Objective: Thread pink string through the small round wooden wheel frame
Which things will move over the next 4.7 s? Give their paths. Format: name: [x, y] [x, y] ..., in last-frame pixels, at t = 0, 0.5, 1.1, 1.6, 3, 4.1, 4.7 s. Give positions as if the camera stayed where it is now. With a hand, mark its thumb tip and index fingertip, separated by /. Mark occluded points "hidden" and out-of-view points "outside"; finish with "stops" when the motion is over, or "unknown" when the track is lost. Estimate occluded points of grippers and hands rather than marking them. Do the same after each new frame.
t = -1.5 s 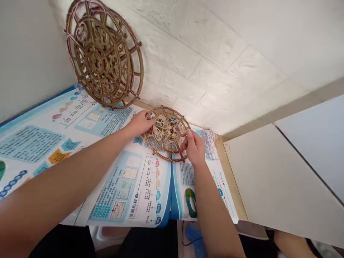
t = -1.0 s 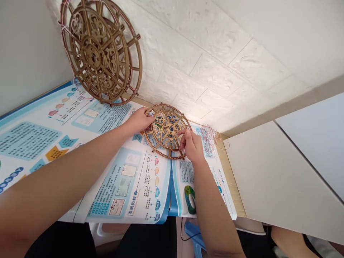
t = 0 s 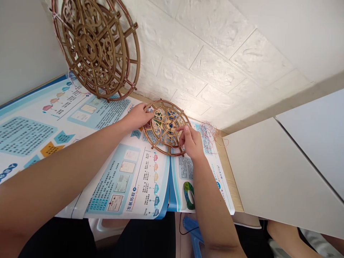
right hand: [185, 126]/[176, 133] [184, 127]/[175, 132] [186, 126]/[177, 132] [182, 127]/[175, 134] [183, 128]/[177, 135] [184, 148]/[178, 145] [184, 146]/[177, 141]

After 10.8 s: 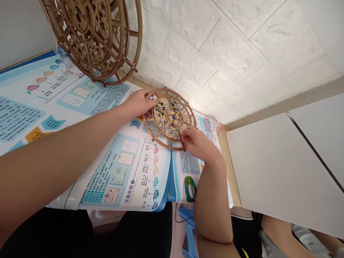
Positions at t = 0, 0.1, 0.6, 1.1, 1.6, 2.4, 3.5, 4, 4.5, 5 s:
small round wooden wheel frame: [169, 118] [170, 118] [169, 117] [171, 118] [172, 118] [173, 120] [173, 127] stops
left hand: [158, 106]/[157, 101] [157, 106]/[157, 101] [156, 105]/[156, 100] [157, 105]/[155, 101] [158, 105]/[155, 101] [160, 105]/[156, 93] [157, 102]/[158, 93] [159, 106]/[155, 91] stops
right hand: [188, 141]/[184, 143] [188, 141]/[184, 143] [185, 139]/[183, 136] [209, 115]/[201, 118] [202, 115]/[194, 120] [212, 113]/[204, 115] [202, 113]/[188, 117] [206, 112]/[192, 116] [199, 114]/[190, 115] [194, 115]/[189, 114]

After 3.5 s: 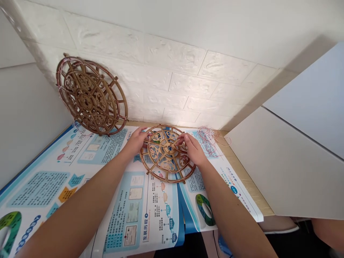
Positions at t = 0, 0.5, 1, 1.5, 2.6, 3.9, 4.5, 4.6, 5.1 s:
right hand: [185, 134]/[178, 139] [189, 133]/[180, 138] [184, 135]/[179, 137] [182, 137]/[179, 136] [164, 161]/[154, 167] [180, 142]/[176, 136] [178, 143]/[174, 137] stops

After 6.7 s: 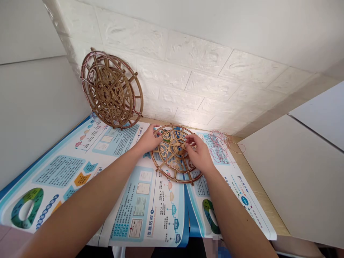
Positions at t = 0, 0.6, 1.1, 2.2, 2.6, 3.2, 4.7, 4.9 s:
small round wooden wheel frame: [177, 152] [178, 152] [178, 152] [179, 158] [179, 167] [179, 167] [177, 164] [177, 164]
left hand: [162, 139]/[160, 127] [162, 139]/[160, 128] [162, 139]/[160, 128] [164, 142]/[168, 137] [165, 146]/[171, 133] [165, 146]/[170, 131] [165, 145]/[162, 129] [165, 145]/[163, 129]
right hand: [187, 144]/[185, 138] [184, 165]/[170, 155] [181, 168]/[165, 163] [189, 145]/[187, 138] [183, 148]/[181, 141] [181, 150]/[179, 141] [183, 187]/[172, 148] [182, 187]/[173, 148]

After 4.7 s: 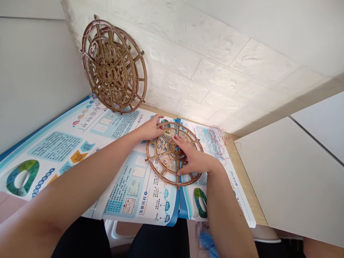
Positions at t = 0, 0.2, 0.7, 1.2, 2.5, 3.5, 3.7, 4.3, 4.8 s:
left hand: [164, 133]/[164, 118] [164, 133]/[164, 118] [164, 133]/[164, 118] [164, 133]/[165, 119] [164, 131]/[166, 122] [131, 122]/[135, 122] [147, 125]/[149, 124] [172, 121]/[167, 114] [174, 127]/[171, 117]
right hand: [178, 175]/[171, 137] [177, 174]/[172, 136] [197, 129]/[200, 124] [198, 128]/[200, 128] [191, 129]/[198, 127] [191, 130]/[195, 130] stops

